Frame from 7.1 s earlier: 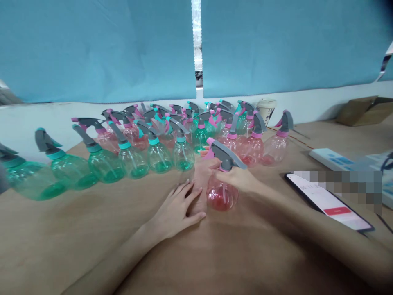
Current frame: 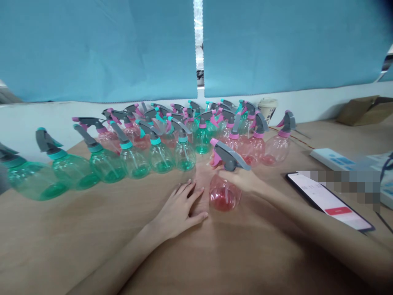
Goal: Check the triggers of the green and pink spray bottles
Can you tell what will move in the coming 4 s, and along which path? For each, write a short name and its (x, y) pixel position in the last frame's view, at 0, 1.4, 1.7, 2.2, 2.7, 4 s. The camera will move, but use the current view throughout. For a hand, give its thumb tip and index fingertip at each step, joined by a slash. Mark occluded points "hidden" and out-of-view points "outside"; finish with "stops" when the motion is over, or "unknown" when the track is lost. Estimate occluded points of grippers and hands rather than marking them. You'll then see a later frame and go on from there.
pink spray bottle: (226, 183) (224, 171) (213, 156) (207, 150) stops
pink spray bottle: (234, 142) (234, 142) (234, 142) (234, 142) (232, 145) (264, 187)
left hand: (207, 215)/(203, 189) (207, 214)/(202, 189) (206, 215)/(202, 190) (207, 215)/(202, 190) (206, 212)/(202, 189) (241, 220)/(235, 185)
right hand: (217, 171)/(208, 159) (215, 176)/(227, 166) (204, 156)/(214, 148) (200, 148)/(209, 139) (230, 147)/(235, 141) (247, 172)/(240, 147)

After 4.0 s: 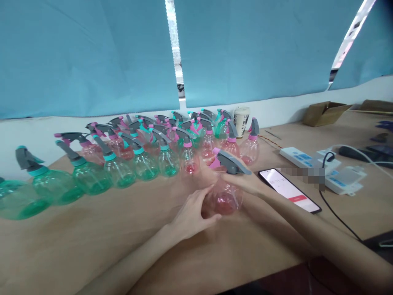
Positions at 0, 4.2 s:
pink spray bottle: (227, 185) (202, 177)
left hand: (218, 217)/(213, 187) (199, 219)/(197, 198)
right hand: (217, 174)/(210, 154) (202, 171)/(201, 173)

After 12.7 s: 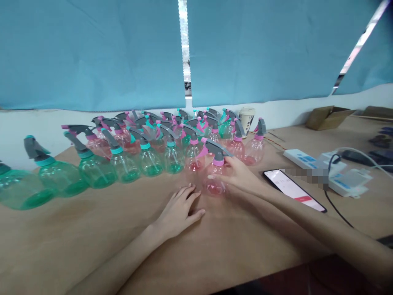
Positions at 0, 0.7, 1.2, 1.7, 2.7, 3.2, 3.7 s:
pink spray bottle: (216, 172) (215, 149) stops
pink spray bottle: (237, 145) (237, 145) (237, 145) (238, 156) (239, 189) (236, 190) (229, 183)
left hand: (203, 212)/(200, 194) (202, 209)/(201, 193) (210, 202)/(210, 188) (219, 194)/(220, 186) (248, 215)/(238, 179) (207, 217)/(202, 186) (205, 216)/(200, 188)
right hand: (211, 176)/(216, 165) (211, 149)/(216, 142) (214, 150)/(220, 140) unknown

